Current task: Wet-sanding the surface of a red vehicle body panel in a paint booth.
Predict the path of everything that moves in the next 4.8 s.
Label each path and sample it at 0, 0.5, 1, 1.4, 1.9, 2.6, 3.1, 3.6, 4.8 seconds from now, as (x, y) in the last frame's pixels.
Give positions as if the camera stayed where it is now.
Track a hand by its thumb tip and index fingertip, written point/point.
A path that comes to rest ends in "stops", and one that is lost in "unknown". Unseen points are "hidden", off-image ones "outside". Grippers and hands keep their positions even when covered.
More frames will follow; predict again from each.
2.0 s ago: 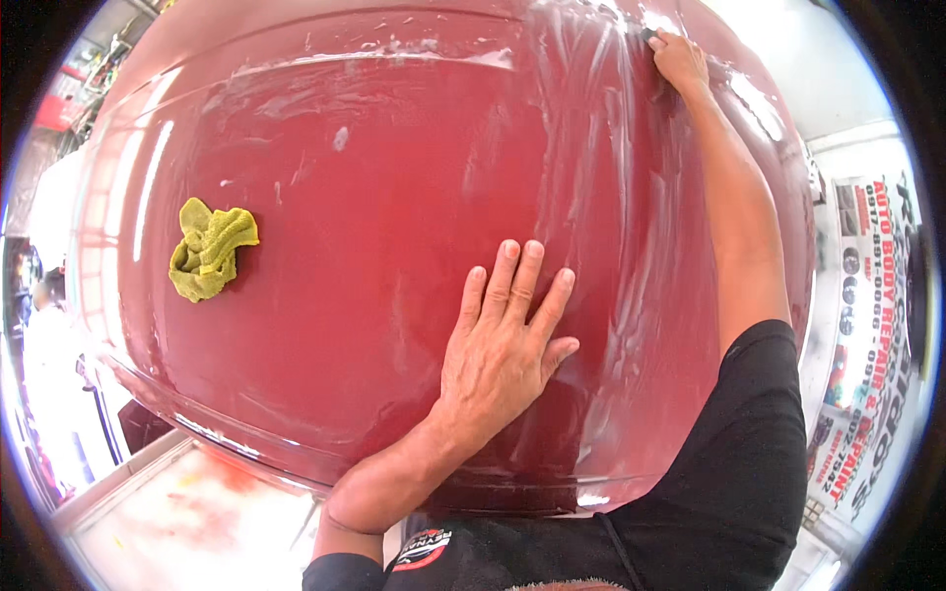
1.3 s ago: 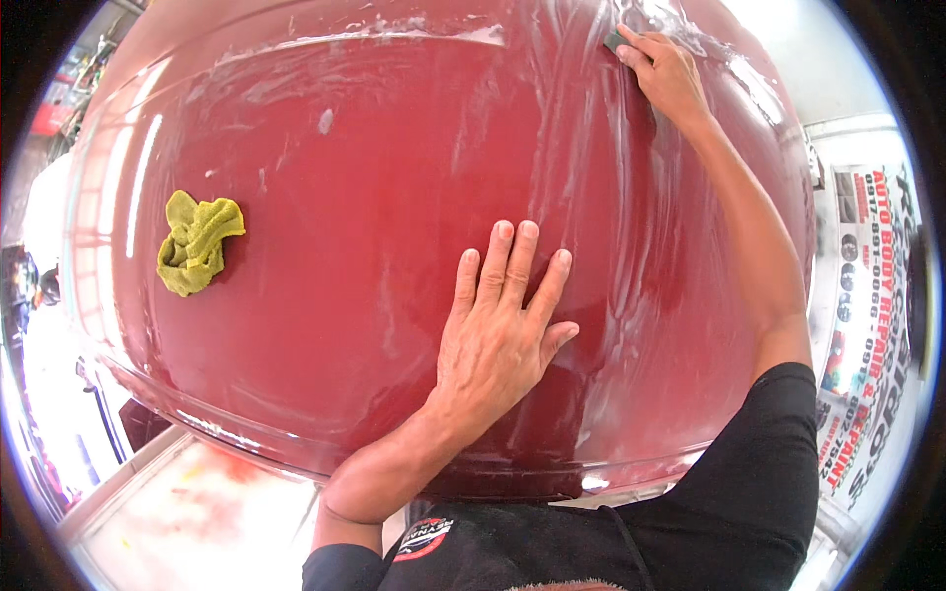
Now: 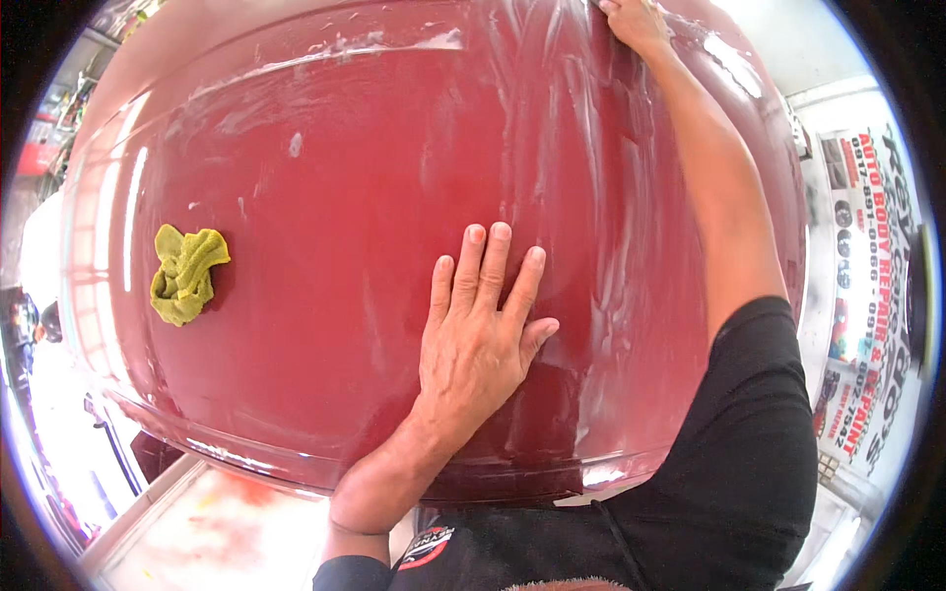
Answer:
teal sanding block: hidden (613, 19) (648, 27) (668, 253) (665, 232) (624, 359) (702, 381) (724, 382) (673, 406)
gray and yellow folded sandpaper: hidden (607, 19) (643, 29) (651, 272) (643, 242) (601, 367) (687, 382) (712, 377) (655, 419)
right hand: (604, 9)/(611, 7) (624, 28)/(628, 16) (650, 29)/(654, 21) (660, 265)/(662, 233) (646, 261)/(653, 232) (610, 376)/(628, 354) (683, 392)/(699, 378) (709, 395)/(715, 384) (658, 419)/(657, 411)

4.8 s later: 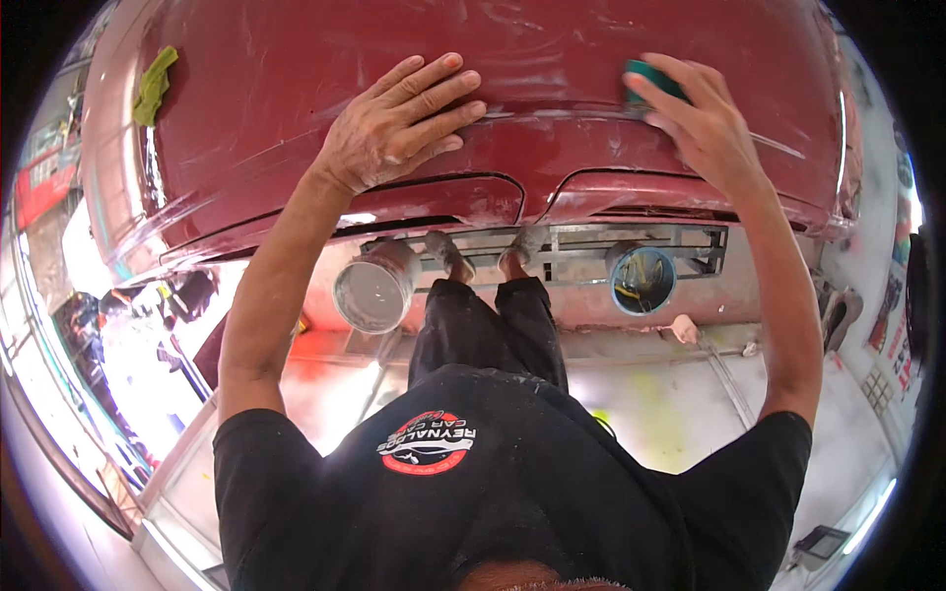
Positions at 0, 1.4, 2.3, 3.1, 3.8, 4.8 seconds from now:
teal sanding block: (655, 80) (578, 81) (528, 63) (706, 35) (682, 26) (266, 100)
gray and yellow folded sandpaper: (636, 102) (553, 105) (514, 92) (690, 41) (676, 28) (277, 119)
left hand: (458, 140)/(484, 105) (400, 95)/(391, 49) (408, 95)/(401, 49) (513, 132)/(508, 65) (225, 176)/(211, 156) (185, 202)/(172, 194)
right hand: (648, 113)/(624, 77) (564, 116)/(533, 96) (548, 98)/(505, 75) (699, 53)/(697, 23) (683, 34)/(678, 6) (292, 114)/(252, 117)

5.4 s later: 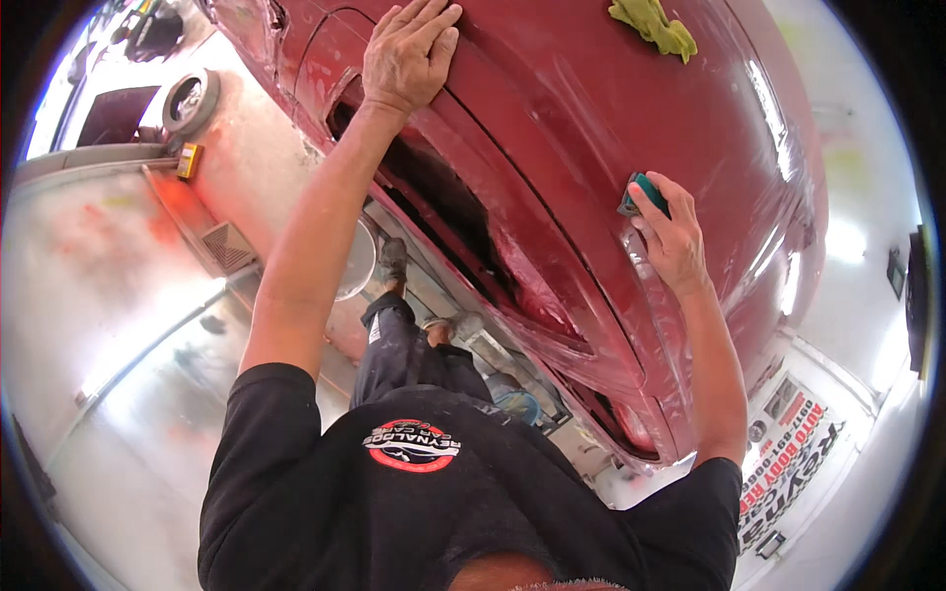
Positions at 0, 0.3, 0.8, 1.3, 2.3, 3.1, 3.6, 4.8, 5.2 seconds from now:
teal sanding block: (649, 192) (546, 37) (523, 5) outside outside outside outside (574, 82) (554, 53)
gray and yellow folded sandpaper: (630, 204) (525, 55) (502, 24) outside (437, 20) outside outside (557, 103) (534, 72)
left hand: (453, 26)/(452, 5) (458, 29)/(459, 4) (460, 32)/(463, 13) (463, 36)/(463, 22) (426, 32)/(404, 8) (436, 32)/outside (438, 33)/outside (437, 38)/(441, 13) (435, 35)/(443, 11)
right hand: (628, 203)/(620, 171) (546, 75)/(525, 42) (517, 37)/(500, 6) outside (441, 20)/outside outside outside (562, 106)/(547, 69) (551, 88)/(531, 54)

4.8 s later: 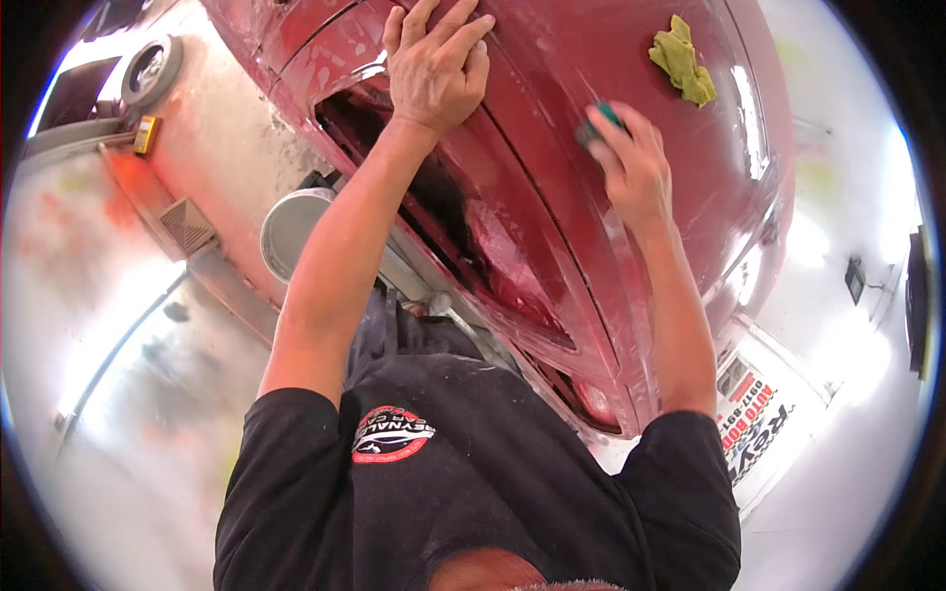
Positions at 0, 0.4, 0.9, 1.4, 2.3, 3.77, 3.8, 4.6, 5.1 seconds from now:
teal sanding block: (608, 117) (594, 84) (594, 91) (610, 119) (565, 22) (700, 263) (700, 272) (695, 263) (659, 223)
gray and yellow folded sandpaper: (587, 133) (570, 98) (568, 98) (584, 130) (537, 36) (694, 262) (696, 272) (683, 261) (638, 227)
left hand: (480, 43)/(488, 15) (476, 39)/(490, 14) (466, 42)/(480, 21) (472, 40)/(485, 17) (482, 39)/(491, 12) (533, 59)/(550, 8) (540, 70)/(558, 20) (604, 226)/(625, 206) (572, 135)/(595, 110)
right hand: (588, 134)/(586, 101) (581, 115)/(574, 82) (578, 99)/(583, 72) (588, 122)/(588, 93) (546, 50)/(538, 23) (693, 255)/(702, 242) (692, 260)/(701, 248) (686, 272)/(698, 260) (649, 244)/(661, 223)

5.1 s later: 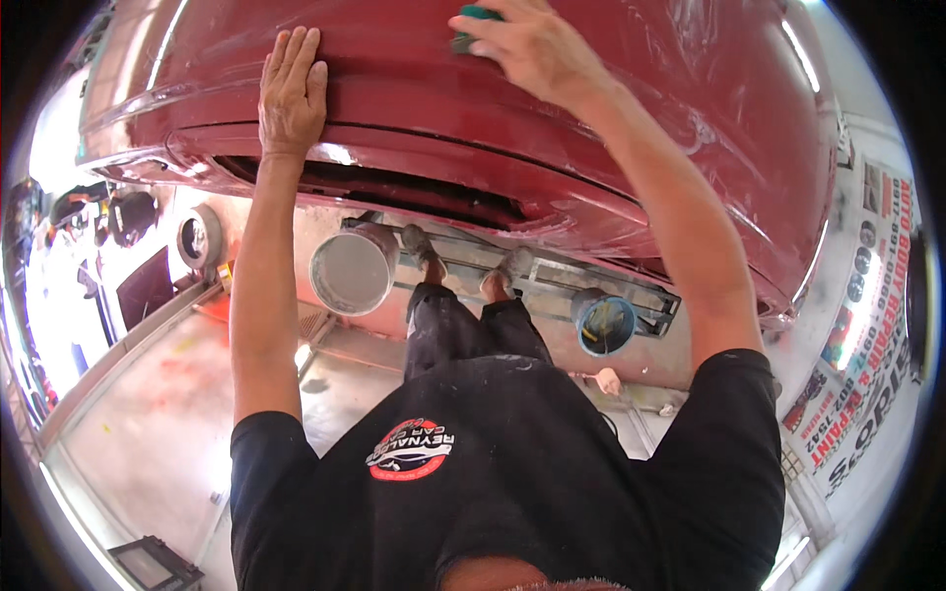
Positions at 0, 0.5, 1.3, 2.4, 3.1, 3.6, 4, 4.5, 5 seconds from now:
teal sanding block: (479, 16) outside (727, 161) (668, 72) (343, 127) (429, 150) (738, 159) (777, 180) (777, 180)
gray and yellow folded sandpaper: (463, 43) (493, 16) (709, 162) (666, 79) (373, 141) (388, 167) (419, 177) (476, 183) (674, 251)
left hand: (323, 60)/(319, 30) (330, 65)/(320, 31) (687, 123)/(679, 59) (465, 82)/(453, 43) (357, 117)/(378, 102) (359, 154)/(385, 131) (379, 161)/(399, 152) (457, 181)/(457, 144) (657, 198)/(651, 162)
right hand: (503, 42)/(478, 15) (517, 23)/outside (713, 156)/(724, 135) (668, 76)/(676, 54) (386, 149)/(373, 93) (425, 172)/(424, 125) (711, 162)/(743, 148) (658, 177)/(702, 141) (658, 245)/(685, 219)

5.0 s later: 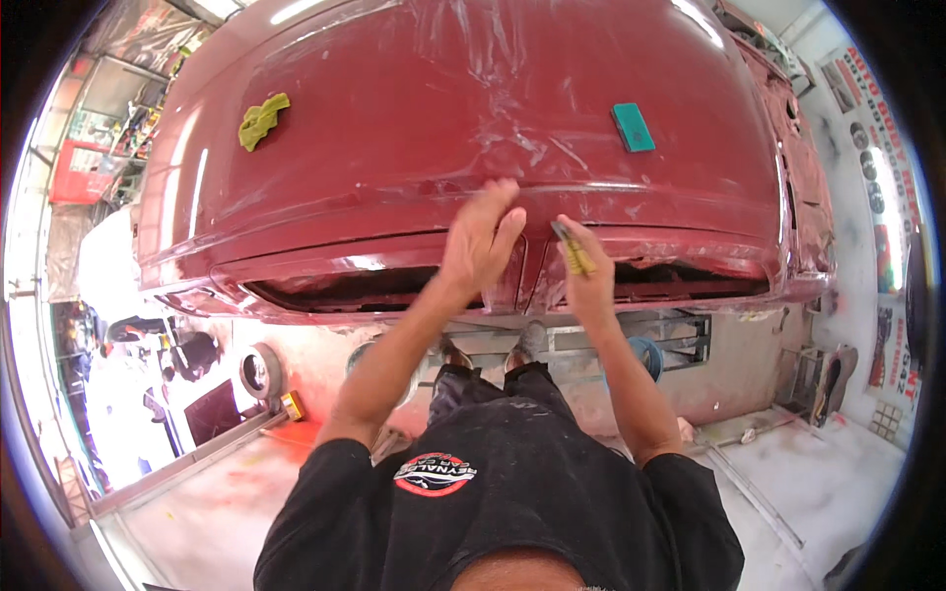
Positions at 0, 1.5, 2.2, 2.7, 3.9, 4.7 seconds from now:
gray and yellow folded sandpaper: (572, 250) (599, 216) (477, 146) (497, 60) outside (504, 2)
left hand: (517, 214)/(511, 190) (469, 211)/(474, 182) (467, 211)/(472, 183) (456, 154)/(455, 130) (457, 98)/(444, 77) (455, 104)/(442, 81)
right hand: (557, 253)/(563, 218) (592, 227)/(587, 188) (477, 162)/(496, 123) (490, 74)/(512, 49) outside (500, 1)/outside

